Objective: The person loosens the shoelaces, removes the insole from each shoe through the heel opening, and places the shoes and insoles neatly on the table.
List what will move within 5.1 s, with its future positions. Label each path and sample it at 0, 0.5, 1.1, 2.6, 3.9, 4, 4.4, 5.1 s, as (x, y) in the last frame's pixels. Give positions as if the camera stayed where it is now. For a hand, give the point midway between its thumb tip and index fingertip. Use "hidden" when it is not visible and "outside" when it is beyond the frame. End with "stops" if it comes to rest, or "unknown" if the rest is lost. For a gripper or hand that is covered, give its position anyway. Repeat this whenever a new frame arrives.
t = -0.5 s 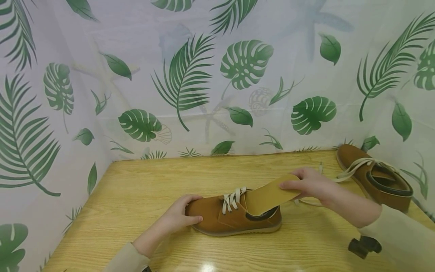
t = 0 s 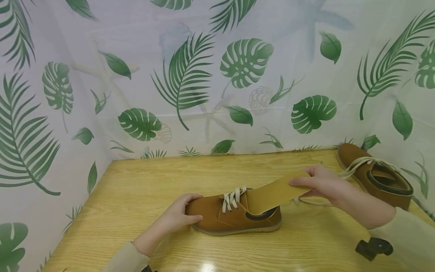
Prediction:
tan insole: (275, 193) (280, 192) (286, 190) (305, 188) (315, 190) (316, 191) (315, 192) (313, 193)
right hand: (289, 179) (295, 177) (302, 175) (340, 172) (343, 181) (343, 182) (341, 183) (342, 186)

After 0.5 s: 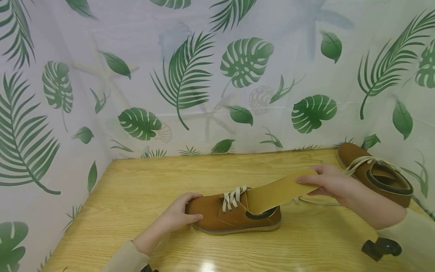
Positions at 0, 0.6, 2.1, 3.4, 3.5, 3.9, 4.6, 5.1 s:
brown lace-up shoe: (232, 214) (232, 214) (232, 214) (233, 214) (233, 214) (233, 214) (225, 211) (220, 209)
tan insole: (280, 191) (286, 190) (305, 188) (315, 190) (316, 190) (315, 192) (313, 193) (312, 194)
left hand: (211, 200) (211, 200) (211, 200) (212, 200) (213, 201) (217, 205) (207, 198) (203, 191)
right hand: (295, 176) (303, 175) (341, 171) (343, 181) (343, 182) (341, 183) stops

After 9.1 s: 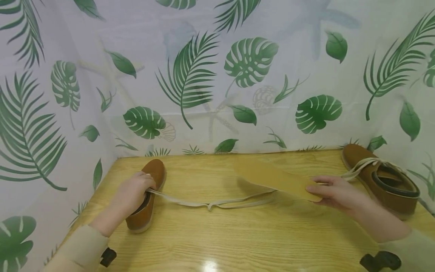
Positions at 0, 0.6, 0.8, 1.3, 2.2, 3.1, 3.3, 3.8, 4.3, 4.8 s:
brown lace-up shoe: (145, 196) (128, 191) (123, 189) (116, 187) (108, 183) stops
tan insole: (277, 178) (260, 176) (255, 174) (246, 174) (232, 175) (232, 179) (232, 180) stops
left hand: (164, 184) (147, 179) (142, 177) (133, 178) (125, 176) (123, 177) (123, 176) (122, 178) (124, 181) (132, 187)
right hand: (309, 179) (289, 178) (282, 179) (267, 182) (245, 183) (247, 186) (247, 188) (245, 191) (247, 192) (248, 194)

